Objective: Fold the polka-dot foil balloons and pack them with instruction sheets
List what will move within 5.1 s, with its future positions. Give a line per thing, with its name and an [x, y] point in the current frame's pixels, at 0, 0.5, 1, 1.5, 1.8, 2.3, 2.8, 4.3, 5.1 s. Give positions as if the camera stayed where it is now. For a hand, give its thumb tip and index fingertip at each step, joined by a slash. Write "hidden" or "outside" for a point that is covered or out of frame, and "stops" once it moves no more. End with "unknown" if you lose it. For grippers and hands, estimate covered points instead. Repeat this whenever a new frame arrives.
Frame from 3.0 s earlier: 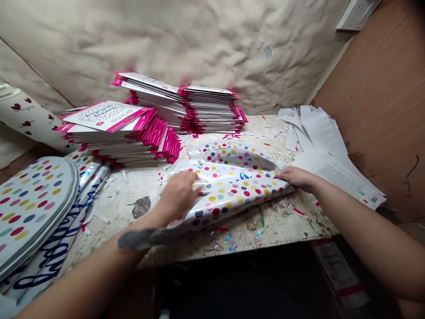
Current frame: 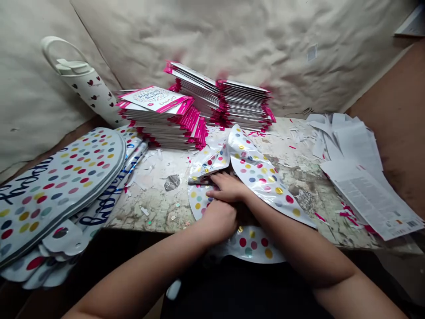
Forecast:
polka-dot foil birthday balloon: [249, 173] [250, 176] [249, 173] [227, 160] [224, 154] [382, 86] [259, 194] [253, 202] [256, 194]
right hand: [207, 194]/[207, 179] [205, 200]/[206, 182] [211, 196]/[208, 182] [266, 157]/[273, 148] [223, 179]/[220, 177] [377, 108]/[371, 121] [283, 209]/[268, 202] [268, 221]/[258, 217] [271, 215]/[261, 210]

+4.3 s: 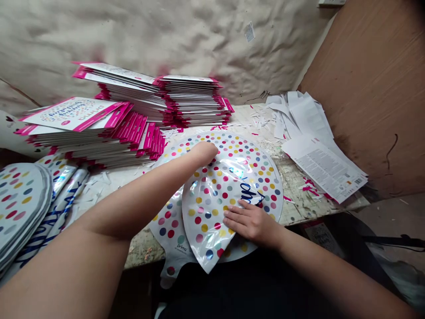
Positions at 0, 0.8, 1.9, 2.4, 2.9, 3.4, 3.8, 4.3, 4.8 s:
polka-dot foil birthday balloon: [220, 206] [222, 196] [249, 167] [242, 171] [227, 178] [222, 178] [218, 180] [218, 181] [226, 180]
left hand: [213, 161]/[214, 160] [206, 141]/[205, 139] [241, 175]/[240, 166] [267, 207]/[262, 179] unknown
right hand: [234, 224]/[224, 222] [237, 216]/[227, 213] [278, 156]/[276, 163] [286, 154]/[286, 154] [240, 194]/[225, 187] [227, 209]/[216, 200] [216, 231]/[210, 203] [235, 212]/[235, 184] [243, 209]/[228, 205]

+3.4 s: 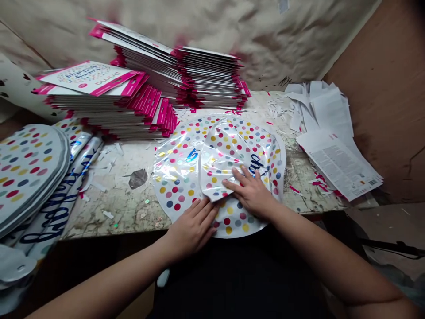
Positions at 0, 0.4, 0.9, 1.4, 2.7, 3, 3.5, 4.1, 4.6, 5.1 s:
polka-dot foil birthday balloon: [232, 161] [228, 163] [228, 164] [238, 162] [219, 174] [225, 182] [223, 181] [223, 168] [218, 168] [237, 200]
left hand: [214, 228]/[222, 208] [208, 230]/[216, 218] [207, 202]/[213, 195] [232, 207]/[236, 201] [194, 144]/[189, 136] [245, 179]/[253, 170] [248, 179]/[254, 163] [208, 179]/[209, 159] [231, 200]/[229, 176] [227, 203]/[241, 195]
right hand: [234, 192]/[224, 182] [222, 210]/[218, 184] [242, 195]/[245, 169] [251, 193]/[237, 187] [258, 198]/[250, 200] [261, 195]/[250, 191] [262, 194]/[257, 201] [246, 162]/[253, 164] [249, 176]/[241, 171] [255, 197]/[248, 183]

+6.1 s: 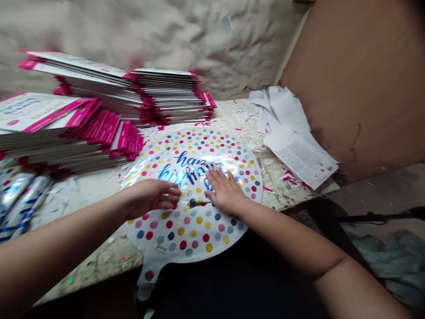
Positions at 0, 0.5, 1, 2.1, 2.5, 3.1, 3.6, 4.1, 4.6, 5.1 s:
polka-dot foil birthday balloon: [207, 184] [204, 184] [224, 223] [235, 167] [239, 172] [238, 188] [235, 193] [235, 206] [236, 224] hidden
white and pink printed packaging envelope: [302, 157] [303, 153] [233, 188] [204, 218] [194, 222] [192, 226] [195, 229] [213, 231] [257, 253] [254, 255]
left hand: [183, 185]/[182, 186] [195, 186]/[197, 174] [205, 217]/[215, 198] [212, 227]/[220, 205] [217, 195]/[218, 193] [220, 200]/[218, 198] [219, 204]/[220, 203] [222, 204]/[221, 203] [242, 238]/[221, 202] [244, 245]/[229, 218]
right hand: [204, 192]/[206, 173] [276, 155]/[281, 147] [218, 186]/[212, 194] [241, 173]/[238, 168] [243, 174]/[244, 172] [239, 195]/[241, 189] [229, 190]/[232, 184] [242, 195]/[241, 176] [258, 234]/[251, 209] [259, 236]/[250, 204]

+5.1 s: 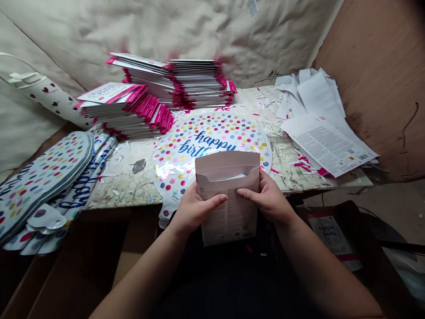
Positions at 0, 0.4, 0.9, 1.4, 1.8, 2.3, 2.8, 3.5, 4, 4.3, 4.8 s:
white and pink printed packaging envelope: [228, 198] [233, 214] [229, 217] [228, 214] [202, 170] [205, 175] [213, 167] [214, 164] [217, 165] [224, 182] [232, 179]
left hand: [226, 196]/[221, 177] [213, 194]/[218, 192] [210, 193]/[210, 200] [210, 194]/[212, 201] [198, 191]/[201, 190] [172, 203]/[178, 169] [201, 203]/[207, 196] [206, 191]/[208, 193] [188, 193]/[197, 183] [197, 209]/[204, 215] [199, 186]/[199, 185]
right hand: [240, 191]/[241, 169] [247, 166]/[244, 174] [215, 191]/[213, 190] [221, 186]/[216, 186] [245, 197]/[244, 184] [232, 178]/[213, 175] [221, 200]/[216, 197] [221, 191]/[217, 192] [223, 196]/[217, 183] [230, 215]/[221, 206] [221, 210]/[215, 186]

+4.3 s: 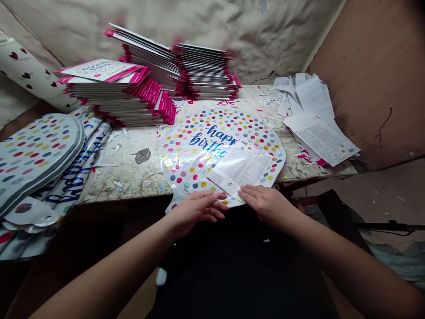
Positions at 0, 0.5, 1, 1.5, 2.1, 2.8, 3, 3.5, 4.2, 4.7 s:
polka-dot foil birthday balloon: [220, 152] [220, 152] [220, 152] [220, 152] [220, 152] [236, 151] [231, 141] [232, 142] [234, 137] [232, 132]
white and pink printed packaging envelope: [240, 170] [244, 168] [237, 160] [239, 149] [251, 130] [103, 66] stops
left hand: [222, 193]/[227, 200] [218, 173]/[216, 173] [223, 165]/[218, 170] [225, 162]/[225, 169] [215, 130]/[222, 114] [142, 95]/[147, 89] [211, 191]/[214, 176] [203, 188]/[213, 182] [212, 168]/[215, 159] [176, 152]/[174, 131]
right hand: [250, 200]/[238, 193] [237, 197]/[230, 174] [239, 186]/[225, 172] [228, 163]/[221, 161] [251, 127]/[244, 117] [236, 195]/[223, 181] [250, 176]/[237, 171] [245, 173]/[235, 170] [219, 153]/[223, 163] [239, 153]/[225, 149]

